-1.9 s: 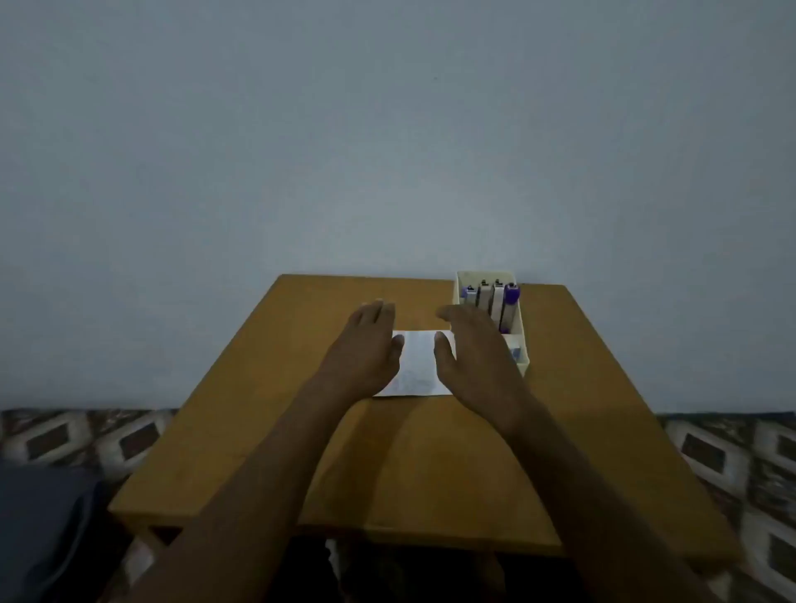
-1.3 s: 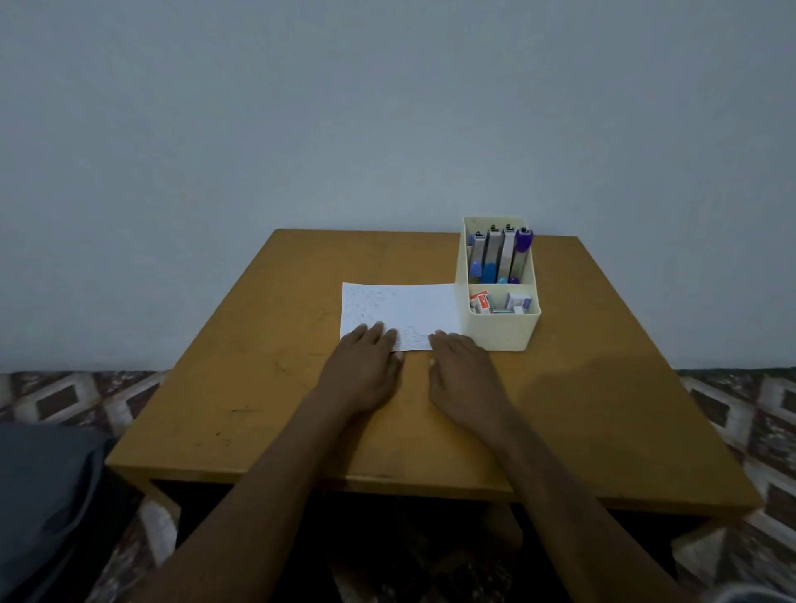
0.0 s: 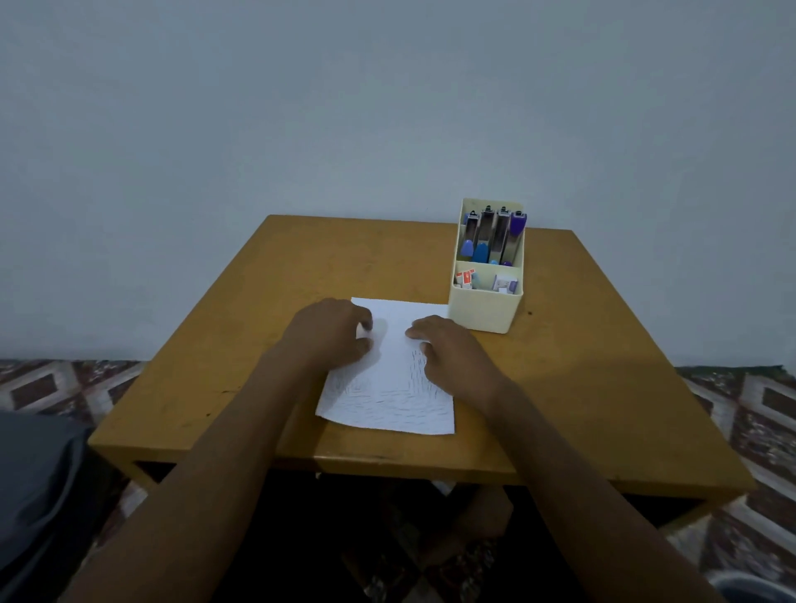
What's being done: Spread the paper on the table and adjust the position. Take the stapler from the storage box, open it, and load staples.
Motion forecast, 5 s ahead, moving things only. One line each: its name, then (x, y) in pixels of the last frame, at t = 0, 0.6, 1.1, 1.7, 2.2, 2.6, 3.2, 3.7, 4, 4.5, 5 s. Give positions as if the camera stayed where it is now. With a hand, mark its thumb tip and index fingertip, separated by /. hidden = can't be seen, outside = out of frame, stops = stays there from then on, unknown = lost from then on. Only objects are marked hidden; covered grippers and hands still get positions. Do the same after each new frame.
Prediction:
white paper sheet with pen marks: (391, 364) (391, 352) (390, 348) (407, 361) (418, 360) (409, 352) (396, 349) (393, 356) stops
small white and red staple box: (468, 279) (468, 279) (468, 279) (489, 284) (495, 283) (507, 274) (443, 327) (436, 338) stops
light blue and silver stapler: (469, 235) (469, 235) (469, 235) (469, 235) (469, 235) (469, 235) (469, 235) (469, 235) (469, 235) (482, 232) (442, 218)
left hand: (369, 334)/(370, 323) (363, 327)/(339, 313) (403, 335)/(399, 320) (423, 345)/(411, 321) (432, 344)/(420, 322) (421, 333)/(409, 316) (393, 333)/(396, 317) (403, 323)/(407, 299) (454, 256)/(454, 228) (481, 230)/(475, 215) (436, 204)/(431, 200)
right hand: (424, 353)/(406, 329) (445, 324)/(447, 295) (461, 298)/(484, 270) (477, 278)/(504, 276) (492, 276)/(512, 277) (505, 262)/(514, 273) (459, 308)/(460, 335) (470, 305)/(476, 314) (503, 247)/(500, 246) (502, 242)/(499, 233) (453, 248)/(465, 225)

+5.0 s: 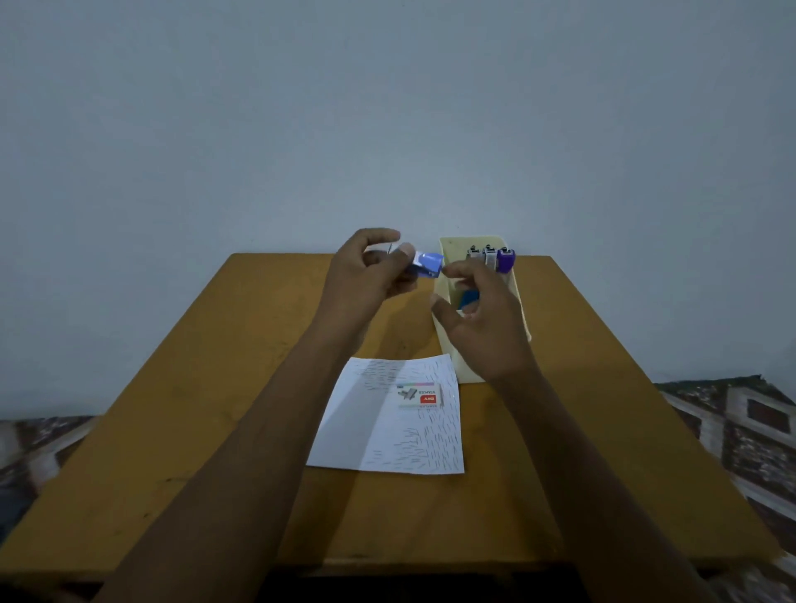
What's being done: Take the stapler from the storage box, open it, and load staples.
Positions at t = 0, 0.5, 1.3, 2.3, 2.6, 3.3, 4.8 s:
light blue and silver stapler: (415, 261) (360, 366) (361, 381) (361, 390) stops
left hand: (408, 248)/(402, 241) (355, 346)/(364, 372) (359, 376)/(365, 388) (359, 388)/(358, 376) (364, 390)/(367, 369) (361, 388)/(364, 374) (357, 386)/(363, 366)
right hand: (430, 294)/(441, 267) (382, 353)/(375, 342) (372, 378)/(375, 377) (373, 378)/(369, 362) (378, 380)/(374, 369) (375, 380)/(372, 374) (369, 386)/(368, 370)

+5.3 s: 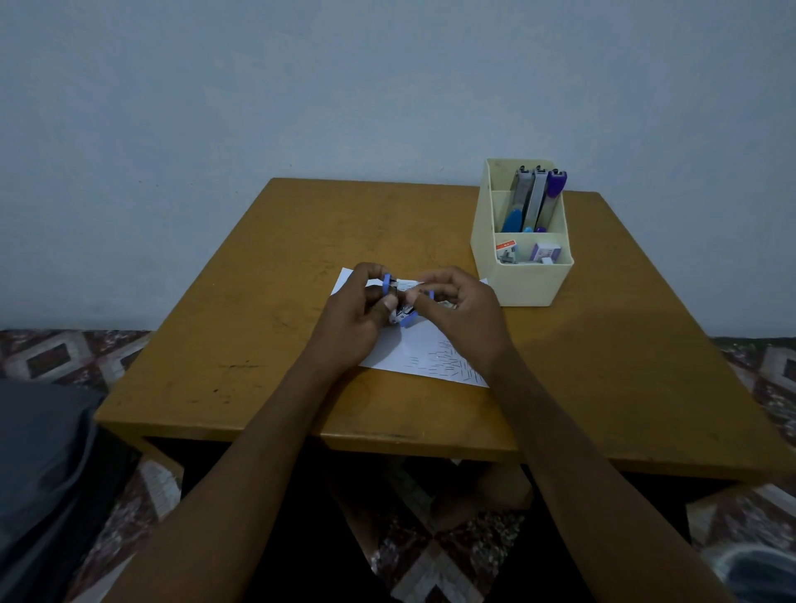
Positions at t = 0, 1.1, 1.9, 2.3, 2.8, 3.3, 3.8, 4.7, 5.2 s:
light blue and silver stapler: (403, 305) (407, 304) (416, 298) (425, 297) (412, 292) (398, 290) (387, 298) (390, 316) (390, 316)
left hand: (389, 297)/(393, 281) (401, 293)/(398, 285) (399, 317)/(412, 288) (408, 318)/(411, 274) (399, 307)/(398, 298) (384, 299)/(381, 289) (374, 301)/(376, 299) (602, 305)/(596, 310) outside
right hand: (411, 293)/(416, 279) (417, 290)/(414, 279) (445, 279)/(436, 268) (441, 280)/(430, 267) (427, 292)/(423, 277) (428, 286)/(434, 280) (414, 315)/(412, 317) (625, 339)/(626, 346) outside

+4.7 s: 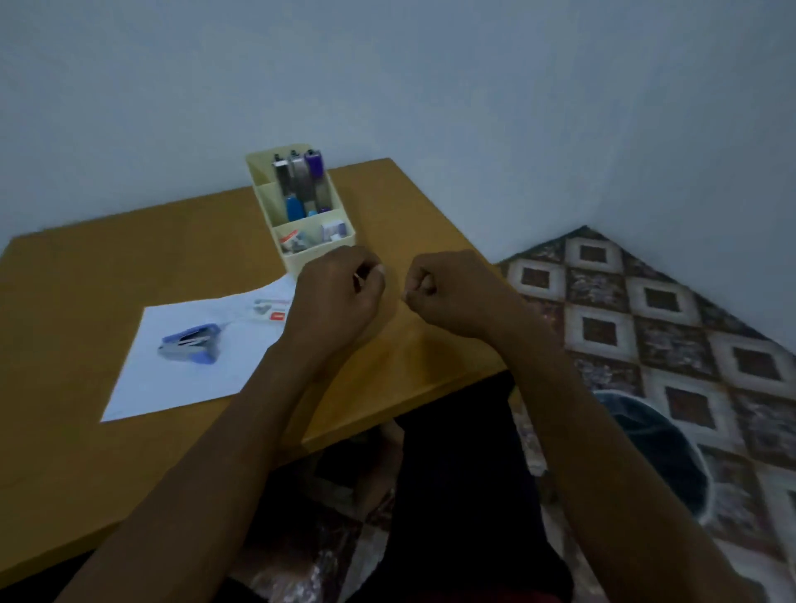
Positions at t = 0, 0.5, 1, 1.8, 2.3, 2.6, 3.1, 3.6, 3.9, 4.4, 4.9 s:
small white and red staple box: (271, 311) (271, 311) (271, 311) (271, 311) (271, 311) (271, 311) (252, 300) (212, 274) (231, 258) (236, 258) (239, 253)
left hand: (379, 265)/(381, 271) (607, 321)/(593, 329) (641, 327)/(634, 334) (353, 213)/(359, 220) (272, 233)/(280, 226) (259, 253)/(270, 245) (233, 311)/(240, 285) (197, 289)/(195, 265) (220, 269)/(217, 245) (230, 266)/(222, 241) (221, 264)/(213, 241)
right hand: (407, 287)/(413, 292) (675, 357)/(670, 357) (725, 376)/(718, 377) (394, 232)/(385, 244) (323, 230)/(312, 233) (314, 235)/(305, 227) (258, 297)/(253, 280) (253, 261)/(246, 247) (233, 253)/(240, 245) (233, 244)/(246, 244) (240, 234)/(244, 241)

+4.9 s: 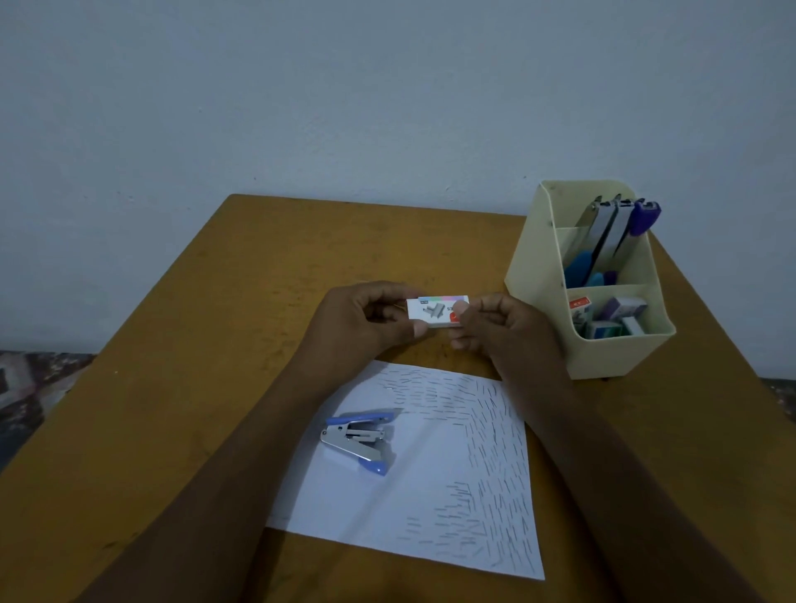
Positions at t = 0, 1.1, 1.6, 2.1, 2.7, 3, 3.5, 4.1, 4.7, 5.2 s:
small white and red staple box: (438, 311) (439, 318) (443, 322) stops
left hand: (421, 328)/(422, 294) (403, 322)/(420, 306) (415, 318)/(420, 304) (407, 321)/(417, 313) (417, 334)/(415, 327) (416, 335)/(415, 321) (416, 343)/(411, 340) (406, 336)/(406, 338) (415, 350)/(422, 324) (418, 338)/(415, 324)
right hand: (458, 299)/(456, 304) (450, 316)/(454, 299) (450, 330)/(457, 304) (454, 329)/(458, 301) (452, 328)/(458, 302) (452, 329)/(456, 302) (451, 332)/(452, 305) (453, 329)/(454, 304) stops

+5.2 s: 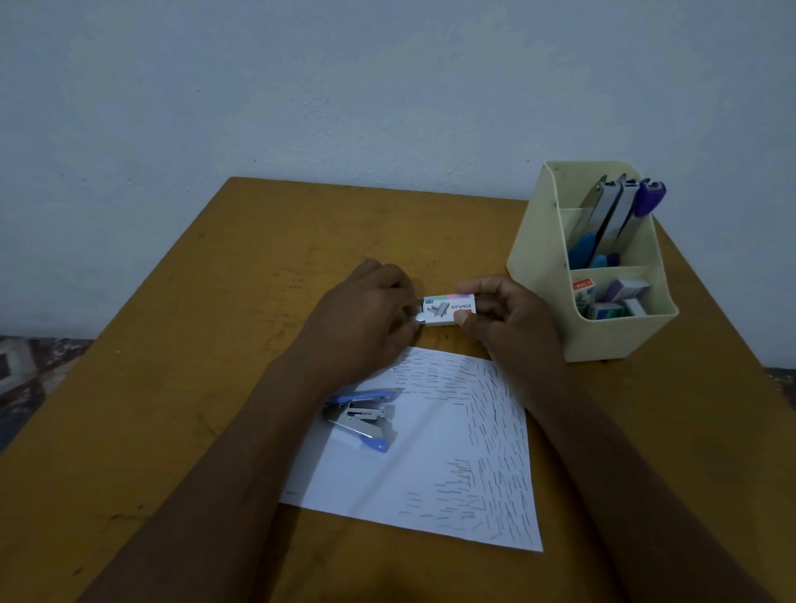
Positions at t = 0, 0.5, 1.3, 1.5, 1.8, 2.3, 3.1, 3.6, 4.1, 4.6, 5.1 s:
light blue and silver stapler: (359, 416) (359, 416) (359, 416) (359, 416) (359, 416) (359, 416) (359, 416) (359, 416) (359, 416) (372, 398) (425, 319)
silver staple strip: hidden hidden hidden hidden hidden hidden (432, 313) (426, 324) (423, 327) (420, 330) hidden
left hand: (419, 319)/(417, 307) (418, 317)/(403, 311) (417, 317)/(416, 285) (417, 319)/(422, 288) (413, 323)/(413, 297) (398, 314)/(402, 310) (418, 304)/(415, 294) (403, 304)/(403, 303) (376, 293)/(378, 299) (383, 298)/(388, 302) (438, 320)/(433, 303)
right hand: (456, 309)/(458, 283) (457, 307)/(460, 283) (453, 306)/(457, 284) (454, 307)/(457, 284) (454, 309)/(457, 285) (452, 309)/(457, 288) (423, 321)/(433, 303) (427, 332)/(430, 324) (393, 392)/(389, 371) (396, 376)/(392, 374) (453, 302)/(447, 317)

